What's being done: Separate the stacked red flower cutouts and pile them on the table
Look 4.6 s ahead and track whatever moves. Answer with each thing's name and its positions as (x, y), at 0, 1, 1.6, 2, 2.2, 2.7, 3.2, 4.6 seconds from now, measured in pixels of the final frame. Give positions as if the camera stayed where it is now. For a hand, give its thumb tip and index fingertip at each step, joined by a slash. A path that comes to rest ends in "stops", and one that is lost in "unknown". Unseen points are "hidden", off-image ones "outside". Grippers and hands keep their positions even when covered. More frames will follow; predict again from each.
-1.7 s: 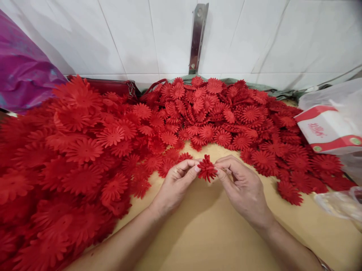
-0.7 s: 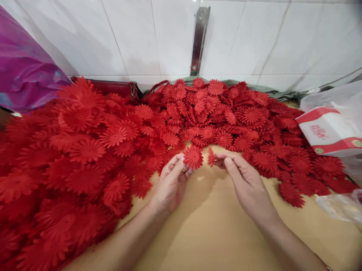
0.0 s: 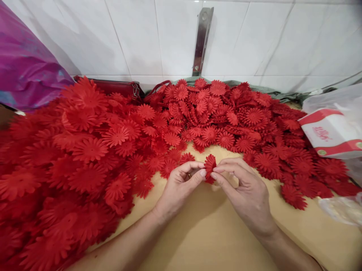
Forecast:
stack of red flower cutouts: (210, 168) (209, 172) (208, 171) (209, 172) (210, 172) (210, 174) (199, 160) (210, 172)
left hand: (209, 171)/(209, 170) (212, 172)/(207, 173) (211, 174)/(206, 170) (212, 173)/(206, 173) (212, 173)/(208, 172) (212, 174)/(209, 174) (196, 164)/(197, 161) (208, 174)/(210, 172)
right hand: (213, 173)/(213, 173) (214, 173)/(206, 169) (215, 172)/(212, 172) (216, 174)/(211, 177) (218, 173)/(214, 177) (219, 173)/(213, 176) (234, 160)/(231, 163) (216, 173)/(209, 169)

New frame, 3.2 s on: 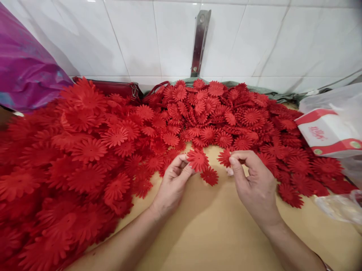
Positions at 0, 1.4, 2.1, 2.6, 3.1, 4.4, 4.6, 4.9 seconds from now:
stack of red flower cutouts: (198, 160) (208, 172) (210, 172) (209, 171) (195, 161) (208, 172) stops
left hand: (194, 164)/(196, 161) (207, 173)/(209, 171) (208, 174)/(210, 169) (206, 170)/(210, 169) (193, 162)/(194, 161) (206, 170)/(209, 170) stops
right hand: (232, 160)/(229, 163) (215, 172)/(208, 168) (217, 169)/(214, 171) (224, 165)/(222, 167) (223, 166)/(220, 164) (213, 171)/(211, 169) (214, 169)/(212, 175) (212, 171)/(212, 170)

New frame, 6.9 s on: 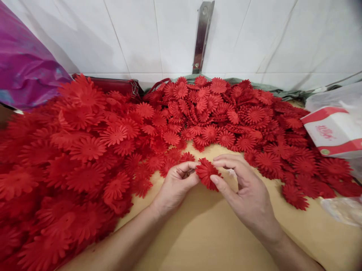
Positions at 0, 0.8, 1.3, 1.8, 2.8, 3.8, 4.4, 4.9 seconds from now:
stack of red flower cutouts: (207, 173) (211, 172) (205, 169) (195, 164) (190, 159) (235, 270) stops
thin bunch of red flower cutouts: hidden hidden (221, 161) (226, 169) (221, 169) (216, 179) (196, 162) (194, 159)
left hand: (206, 173)/(206, 172) (208, 173)/(208, 171) (202, 168)/(201, 168) (195, 165)/(198, 165) (188, 159)/(187, 162) (219, 184)/(217, 181) (197, 163)/(191, 159) (196, 163)/(185, 150)
right hand: (215, 174)/(215, 167) (221, 170)/(218, 176) (233, 161)/(229, 168) (223, 163)/(217, 165) (218, 170)/(220, 166) (213, 169)/(218, 167) (222, 162)/(224, 159) (220, 165)/(225, 158)

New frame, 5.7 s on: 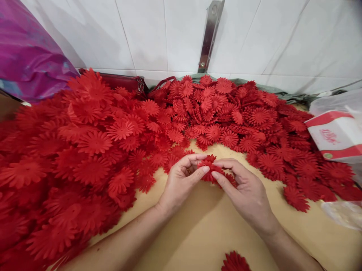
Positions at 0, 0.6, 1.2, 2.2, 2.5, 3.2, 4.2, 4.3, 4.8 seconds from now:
thin bunch of red flower cutouts: (208, 168) (208, 168) (206, 164) (206, 166) (209, 166) (203, 169) (192, 163) (189, 161) hidden
left hand: (212, 168)/(208, 158) (216, 171)/(205, 177) (211, 171)/(203, 171) (216, 173)/(205, 180) (218, 178)/(206, 182) (204, 167)/(204, 164) (180, 164)/(184, 150) (180, 164)/(187, 151) (201, 163)/(202, 166)
right hand: (214, 173)/(212, 165) (213, 176)/(212, 167) (236, 158)/(238, 158) (212, 176)/(210, 172) (232, 162)/(230, 166) (214, 176)/(212, 162) (200, 172)/(200, 163) (195, 171)/(195, 167) (216, 169)/(215, 164)

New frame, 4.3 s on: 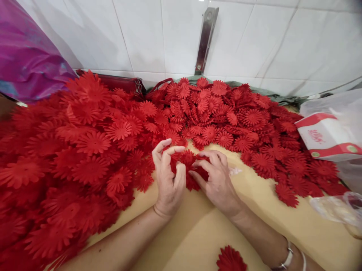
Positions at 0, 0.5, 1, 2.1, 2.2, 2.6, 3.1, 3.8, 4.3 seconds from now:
stack of red flower cutouts: (231, 260) (231, 260) (234, 263) (224, 149) (216, 151) (199, 159) (198, 160) (197, 162) (194, 162)
left hand: (177, 164)/(184, 151) (197, 162)/(198, 166) (176, 158)/(169, 147) (180, 162)/(182, 161) (173, 160)/(178, 157) (195, 164)/(194, 144) (195, 160)/(193, 155) (200, 162)/(197, 160) (196, 157)/(192, 165)
right hand: (192, 170)/(192, 167) (212, 168)/(210, 163) (245, 270)/(225, 263) (222, 147)/(219, 143) (215, 152)/(211, 145) (204, 158)/(201, 149) (203, 161)/(203, 146) (202, 157)/(204, 151) (208, 156)/(202, 152)

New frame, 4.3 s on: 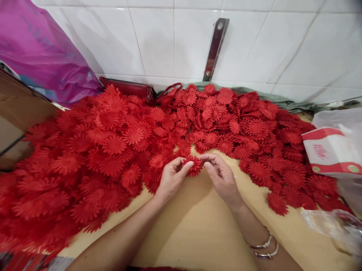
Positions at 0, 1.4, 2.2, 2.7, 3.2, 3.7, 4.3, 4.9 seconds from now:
stack of red flower cutouts: (193, 166) (200, 165) (185, 155) (202, 168) (198, 165) (198, 164) (196, 166) (195, 166)
left hand: (194, 163)/(191, 168) (199, 169)/(197, 172) (183, 160)/(182, 161) (195, 172)/(197, 169) (197, 169)/(197, 167) (200, 169)/(195, 167) (196, 165)/(195, 164) (199, 165)/(188, 169)
right hand: (204, 163)/(201, 158) (209, 159)/(207, 162) (220, 153)/(219, 151) (224, 157)/(221, 151) (203, 165)/(200, 164) (201, 166)/(199, 164) (200, 167)/(197, 164) (201, 166)/(203, 156)

